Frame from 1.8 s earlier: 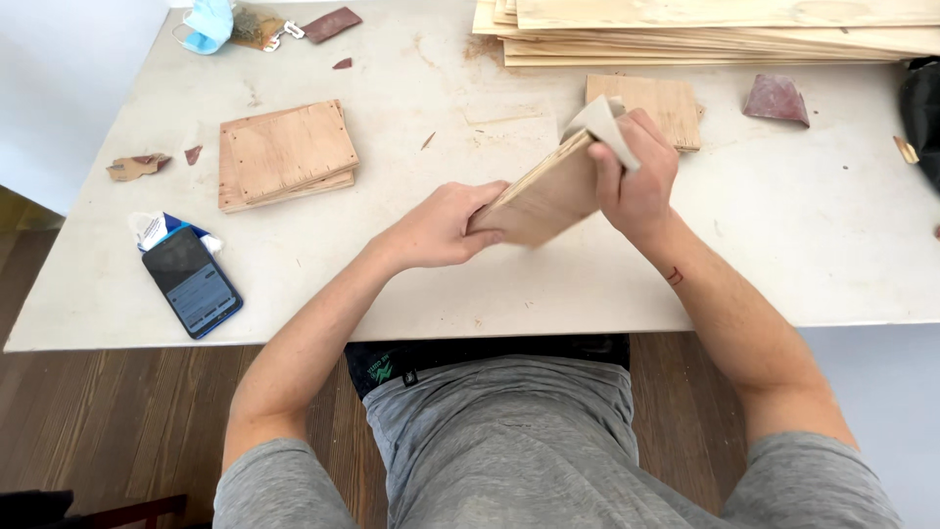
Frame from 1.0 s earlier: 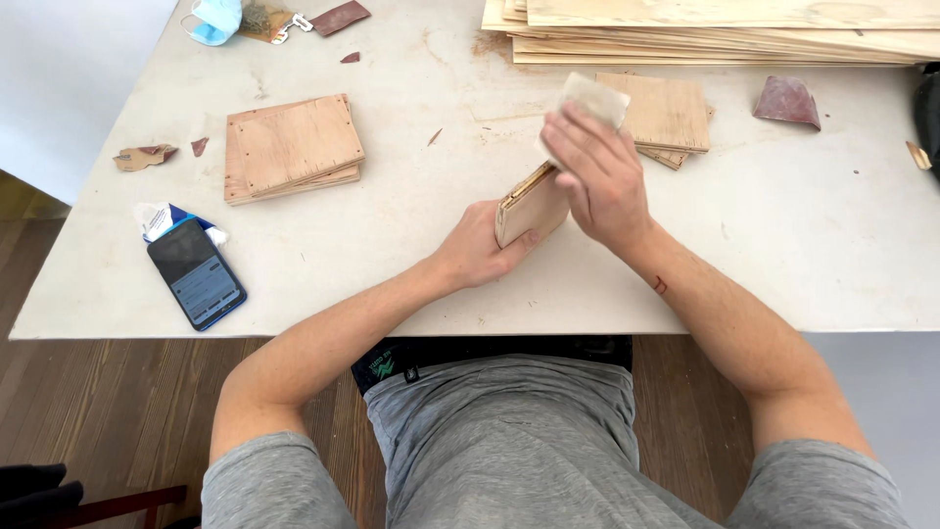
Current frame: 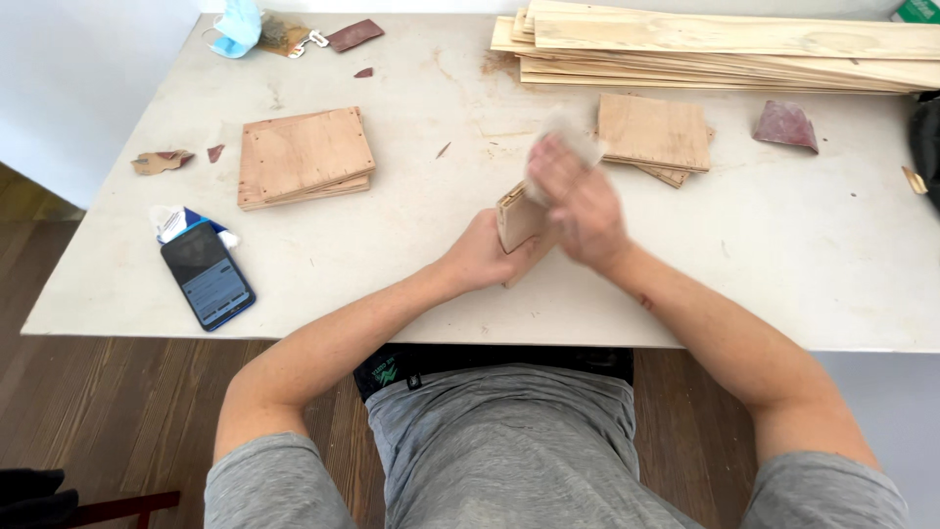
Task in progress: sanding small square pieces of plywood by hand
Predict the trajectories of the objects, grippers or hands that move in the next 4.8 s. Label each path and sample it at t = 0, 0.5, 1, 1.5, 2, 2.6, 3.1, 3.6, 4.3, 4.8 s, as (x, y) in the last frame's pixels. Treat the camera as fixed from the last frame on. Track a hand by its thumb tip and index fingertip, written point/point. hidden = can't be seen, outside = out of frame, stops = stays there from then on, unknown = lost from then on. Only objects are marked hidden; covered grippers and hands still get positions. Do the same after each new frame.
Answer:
square plywood piece: (523, 217) (547, 209) (544, 205) (538, 205) (543, 202) (549, 198) (546, 201) (543, 203) (524, 183) (509, 174)
pale sandpaper piece: (564, 154) (600, 120) (597, 117) (585, 121) (597, 117) (613, 110) (612, 115) (609, 120) (569, 176) (618, 129)
left hand: (533, 236)/(541, 223) (538, 241)/(538, 233) (535, 241)/(538, 229) (530, 237)/(533, 231) (530, 235)/(531, 232) (531, 236)/(539, 219) (533, 237)/(530, 232) (536, 235)/(539, 221) (488, 221)/(536, 161) (496, 182)/(535, 184)
right hand: (552, 218)/(525, 164) (587, 175)/(558, 136) (586, 169)/(559, 131) (572, 184)/(542, 141) (584, 179)/(555, 135) (595, 149)/(576, 122) (588, 168)/(569, 129) (584, 177)/(567, 136) (541, 219)/(531, 191) (602, 161)/(586, 142)

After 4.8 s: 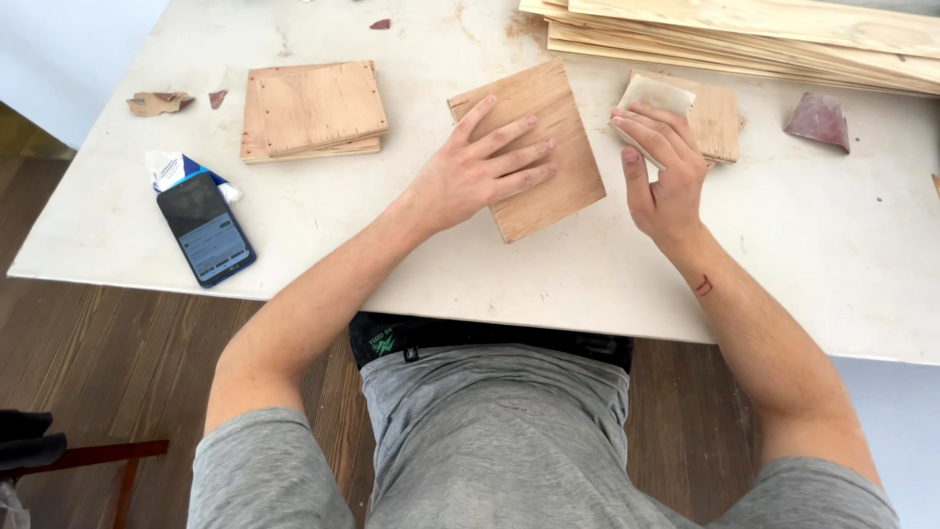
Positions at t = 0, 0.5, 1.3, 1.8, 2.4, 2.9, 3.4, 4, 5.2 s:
square plywood piece: (529, 150) (525, 165) (521, 186) (513, 196) (522, 198) (524, 196) (517, 196) (516, 206) (516, 207)
pale sandpaper piece: (652, 110) (642, 117) (639, 115) (513, 212) (553, 167) (566, 166) (550, 195) (537, 198) (546, 187)
left hand: (514, 157)/(555, 163) (493, 161)/(530, 158) (513, 190)/(492, 102) (496, 161)/(493, 146) (494, 153)/(493, 144) (495, 157)/(498, 142) (494, 154)/(497, 143) (501, 163)/(509, 151) (501, 161)/(504, 153)
right hand: (631, 143)/(615, 122) (629, 143)/(610, 123) (630, 141)/(612, 115) (508, 257)/(482, 229) (542, 191)/(519, 177) (555, 189)/(530, 178) (553, 226)/(528, 207) (541, 235)/(509, 217) (543, 220)/(528, 188)

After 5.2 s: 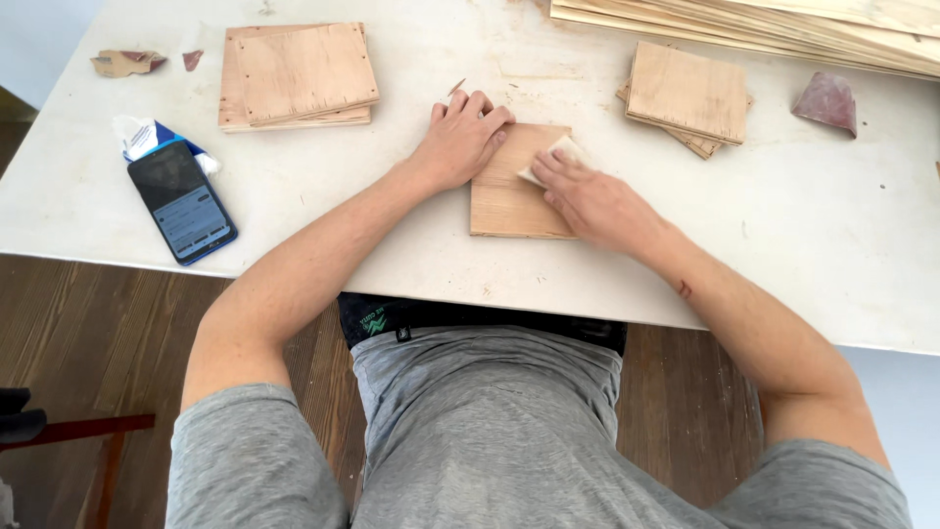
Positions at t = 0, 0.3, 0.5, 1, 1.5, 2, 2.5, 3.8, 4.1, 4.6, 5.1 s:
square plywood piece: (519, 182) (519, 181) (525, 181) (523, 183) (515, 177) (505, 164) (501, 170) (508, 183) stops
pale sandpaper piece: (552, 162) (551, 155) (551, 139) (547, 151) (542, 168) (573, 141) (557, 155) (555, 152) (544, 178) (556, 155) (568, 156)
left hand: (504, 132)/(508, 124) (503, 130)/(508, 122) (505, 130)/(509, 121) (503, 132)/(508, 125) (501, 128)/(509, 120) (460, 138)/(462, 110) (470, 173)/(467, 139) (508, 146)/(524, 123) stops
right hand: (548, 197)/(533, 163) (542, 189)/(529, 154) (546, 169)/(536, 135) (541, 178)/(524, 154) (531, 215)/(515, 170) (577, 167)/(557, 142) (583, 184)/(537, 154) (553, 180)/(533, 158) (533, 219)/(512, 195) (550, 186)/(541, 153) (544, 186)/(546, 152)

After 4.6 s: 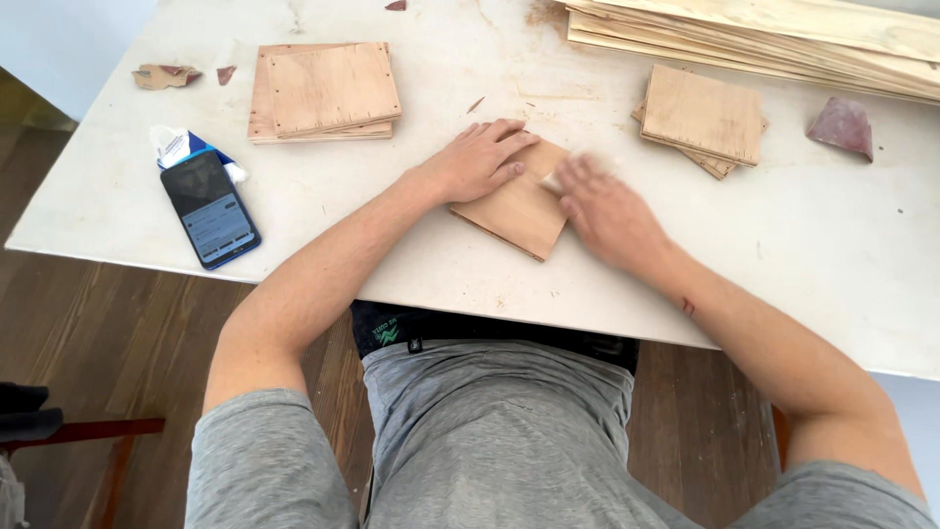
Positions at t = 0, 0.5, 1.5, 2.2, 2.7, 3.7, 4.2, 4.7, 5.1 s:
square plywood piece: (517, 198) (526, 193) (532, 187) (530, 189) (529, 194) (517, 189) (533, 196) (569, 177) (762, 77)
pale sandpaper piece: (570, 173) (583, 174) (555, 210) (553, 218) (564, 185) (524, 204) (632, 191) (629, 218) (628, 194)
left hand: (523, 164)/(536, 141) (523, 163)/(537, 139) (521, 163)/(537, 141) (519, 162)/(538, 140) (519, 159)/(539, 140) (515, 156)/(537, 136) (522, 180)/(517, 149) (575, 215)/(550, 132) (701, 136)/(759, 19)
right hand: (563, 203)/(555, 170) (557, 203)/(560, 170) (535, 240)/(540, 205) (527, 245)/(536, 212) (544, 211)/(546, 186) (516, 242)/(496, 217) (610, 223)/(600, 197) (607, 205)/(613, 213) (567, 270)/(556, 257)

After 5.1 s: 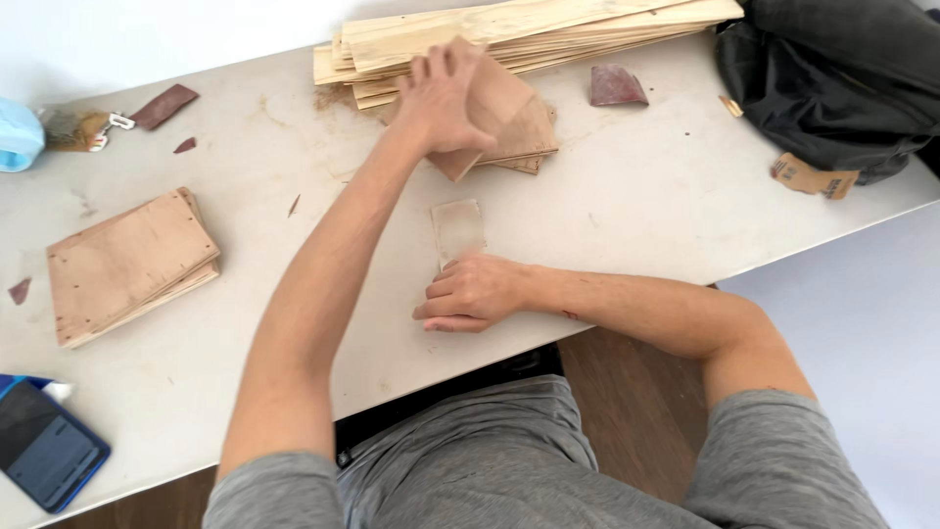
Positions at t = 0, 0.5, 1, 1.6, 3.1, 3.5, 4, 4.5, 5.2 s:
square plywood piece: (473, 106) (474, 127) (442, 146) stops
pale sandpaper piece: (458, 229) (458, 229) (458, 229) (458, 243) (404, 195) (394, 228) (293, 237) (349, 218) (340, 206)
square plywood piece with nail holes: (132, 262) (132, 262) (147, 243) (194, 236) (381, 254) (345, 266) (353, 199) (352, 227) (357, 229)
left hand: (493, 150)/(483, 42) (515, 134)/(529, 100) (223, 257)/(184, 170) (254, 264)/(228, 183) (370, 263)/(334, 223) (358, 262)/(351, 235) (346, 250)/(345, 243) (359, 252)/(359, 260) (365, 260)/(363, 263)
right hand: (426, 325)/(416, 316) (430, 297)/(405, 294) (447, 296)/(428, 295) (474, 269)/(464, 243) (453, 206)/(408, 197) (417, 245)/(386, 232) (334, 249)/(285, 239) (358, 237)/(328, 221) (352, 264)/(327, 220)

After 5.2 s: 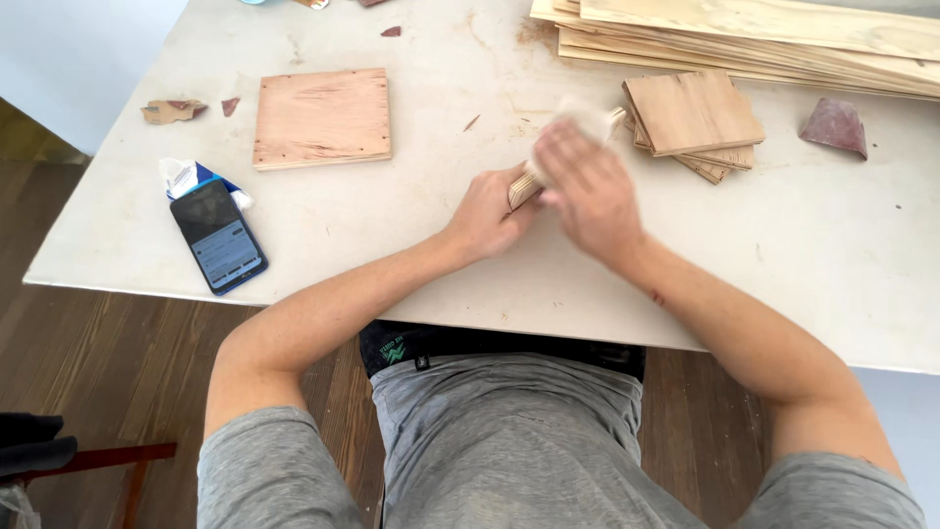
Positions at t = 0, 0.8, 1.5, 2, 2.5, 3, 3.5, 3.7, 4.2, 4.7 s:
pale sandpaper piece: (573, 135) (618, 93) (575, 143) (556, 170) (563, 162) (610, 110) (631, 91) (575, 136) (552, 165) (538, 171)
square plywood piece with nail holes: (555, 165) (563, 179) (570, 178) (574, 167) (562, 170) (555, 187) (561, 178) (555, 175) (570, 163) (578, 160)
left hand: (544, 197)/(537, 199) (553, 202)/(563, 174) (547, 229)/(546, 212) (537, 230)/(537, 221) (538, 221)/(532, 225) (535, 224)/(565, 165) (542, 220)/(565, 172) (539, 217)/(548, 202) (534, 228)/(536, 218) (536, 221)/(530, 224)
right hand: (542, 194)/(537, 144) (602, 137)/(576, 106) (570, 217)/(532, 163) (540, 234)/(519, 182) (552, 223)/(529, 175) (592, 160)/(568, 125) (612, 134)/(588, 98) (562, 198)/(534, 154) (544, 232)/(511, 179) (536, 232)/(502, 192)

